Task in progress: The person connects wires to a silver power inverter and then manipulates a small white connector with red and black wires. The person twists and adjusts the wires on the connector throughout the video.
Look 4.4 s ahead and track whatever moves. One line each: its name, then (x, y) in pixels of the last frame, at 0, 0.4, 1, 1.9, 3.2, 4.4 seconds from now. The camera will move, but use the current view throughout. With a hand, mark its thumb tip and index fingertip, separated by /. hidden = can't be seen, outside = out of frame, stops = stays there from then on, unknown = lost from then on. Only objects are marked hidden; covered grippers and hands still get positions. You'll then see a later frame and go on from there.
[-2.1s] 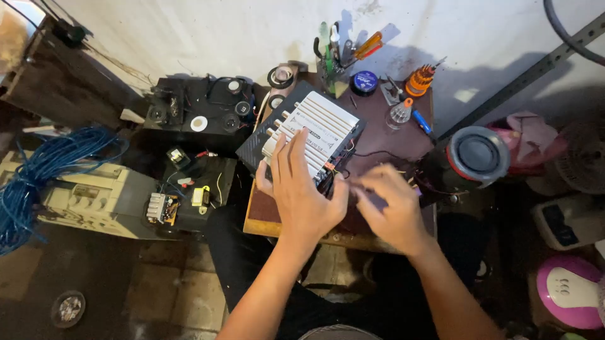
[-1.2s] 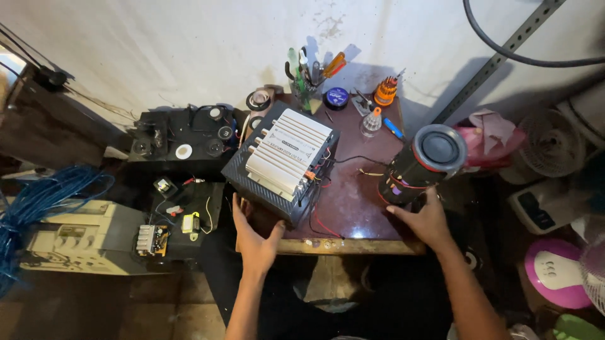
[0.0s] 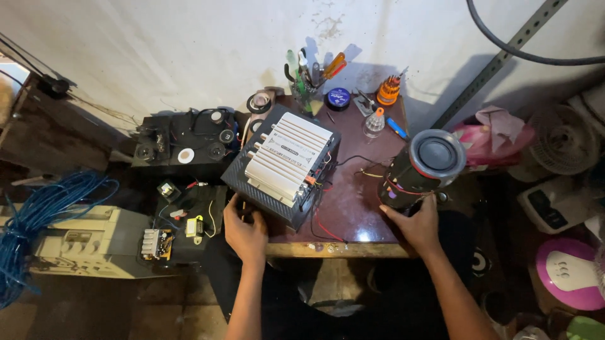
thin black speaker wire: (359, 157) (359, 157) (359, 157) (334, 158) stops
left hand: (251, 213)/(236, 196) (251, 214)/(236, 195) (241, 218)/(212, 196) (321, 176)/(281, 143) (314, 174)/(286, 153) (315, 174)/(287, 156)
right hand: (384, 211)/(409, 188) (382, 208)/(408, 186) (409, 226)/(437, 217) (334, 165)/(330, 164) (327, 154)/(326, 161) (328, 161)/(326, 163)

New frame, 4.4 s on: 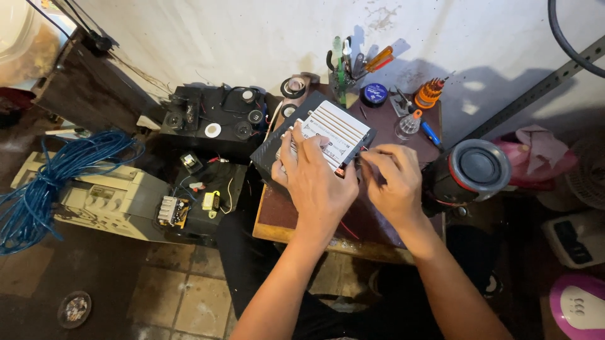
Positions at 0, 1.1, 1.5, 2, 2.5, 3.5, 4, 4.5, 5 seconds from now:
thin black speaker wire: (364, 154) (367, 155) (368, 155) (381, 161) (395, 185) (387, 195) (378, 194) (371, 191) (368, 192)
left hand: (348, 167)/(323, 143) (361, 157)/(319, 120) (356, 160)/(323, 123) (362, 165)/(329, 123) (315, 211)/(305, 225) (195, 184)/(197, 182) (195, 184)/(194, 178) (194, 167)/(198, 178) (205, 165)/(210, 158)
right hand: (364, 155)/(363, 157) (371, 162)/(374, 142) (375, 158)/(377, 141) (388, 170)/(386, 156) (394, 190)/(386, 180) (380, 209)/(376, 196) (369, 204)/(367, 194) (373, 206)/(362, 195) (368, 204)/(360, 194)

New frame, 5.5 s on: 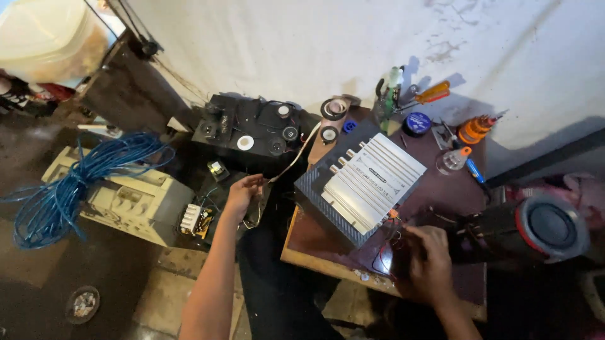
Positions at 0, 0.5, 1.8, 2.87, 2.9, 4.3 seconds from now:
grey and orange lever connector with clip leads: hidden hidden (371, 284) (532, 266) (534, 264) (489, 243)
left hand: (256, 188)/(262, 177) (254, 176)/(261, 161) (348, 278)/(321, 230) (385, 311)/(362, 245) (382, 309)/(359, 243) (363, 287)/(362, 276)
right hand: (414, 242)/(407, 230) (412, 234)/(407, 227) (430, 290)/(431, 253) (529, 262)/(506, 223) (532, 261)/(510, 221) (498, 236)/(475, 206)

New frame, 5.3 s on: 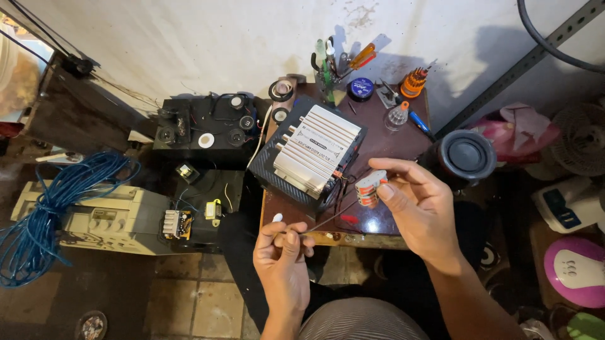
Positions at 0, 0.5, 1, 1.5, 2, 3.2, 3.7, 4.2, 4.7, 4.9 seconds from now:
grey and orange lever connector with clip leads: (370, 187) (369, 184) (364, 187) (338, 218) (325, 244) (352, 225) (353, 220) (355, 218) (362, 216) (364, 215)
thin black speaker wire: (364, 173) (364, 173) (364, 173) (364, 173) (364, 173) (389, 192) (387, 189) (375, 191) (395, 184) (396, 184)
left hand: (290, 234)/(287, 228) (306, 246)/(309, 227) (358, 204)/(356, 177) (333, 223)/(336, 211) (320, 245)/(326, 238) (352, 234)/(350, 217) (354, 233)/(347, 208) (361, 237)/(351, 207) (360, 224)/(357, 208) (360, 223)/(359, 205)
right hand: (380, 189)/(373, 163) (381, 182)/(372, 157) (374, 196)/(365, 162) (383, 199)/(370, 179) (361, 199)/(358, 197) (384, 202)/(378, 198) (385, 194)/(378, 197) (381, 193)/(380, 200) stops

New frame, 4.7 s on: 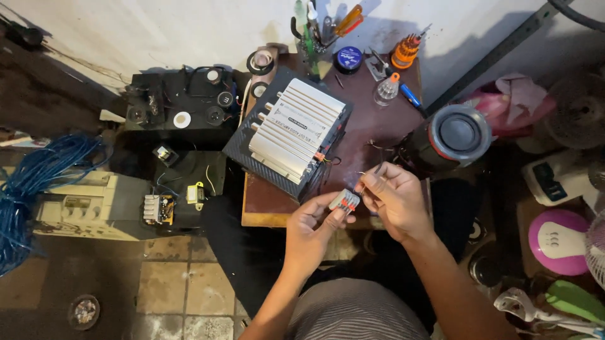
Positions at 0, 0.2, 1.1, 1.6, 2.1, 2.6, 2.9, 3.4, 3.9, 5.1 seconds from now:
thin black speaker wire: (376, 170) (376, 171) (370, 174) (367, 178) (367, 180) (366, 183) (367, 184) (368, 184) (372, 185) (369, 181)
left hand: (343, 210)/(340, 192) (343, 209)/(342, 189) (337, 206)/(339, 190) (339, 205)/(341, 186) (343, 205)/(347, 190) (345, 207)/(346, 192) (348, 206)/(346, 192) (355, 203)/(353, 192) (352, 199)/(350, 189) (344, 201)/(348, 189)
right hand: (365, 175)/(368, 183) (363, 176)/(365, 182) (358, 183)/(361, 189) (357, 184)/(358, 192) (354, 188)/(356, 193) (351, 191)/(352, 194) (351, 192)/(351, 191) stops

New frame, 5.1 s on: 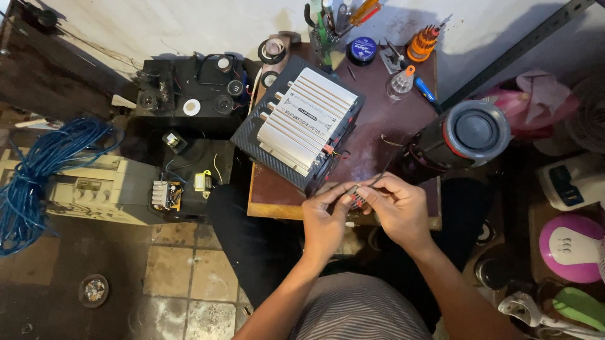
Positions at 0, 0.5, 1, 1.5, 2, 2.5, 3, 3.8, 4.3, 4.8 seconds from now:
left hand: (352, 195)/(356, 184) (349, 192)/(352, 182) (354, 193)/(356, 187) (354, 194)/(356, 189) (353, 201)/(350, 181) (352, 203)/(358, 193) (356, 203)/(360, 198) stops
right hand: (363, 189)/(361, 187) (366, 180)/(364, 193) (370, 183)/(366, 189) (370, 181)/(366, 182) (370, 186)/(367, 188) (369, 186)/(367, 188) (370, 186)/(370, 193) stops

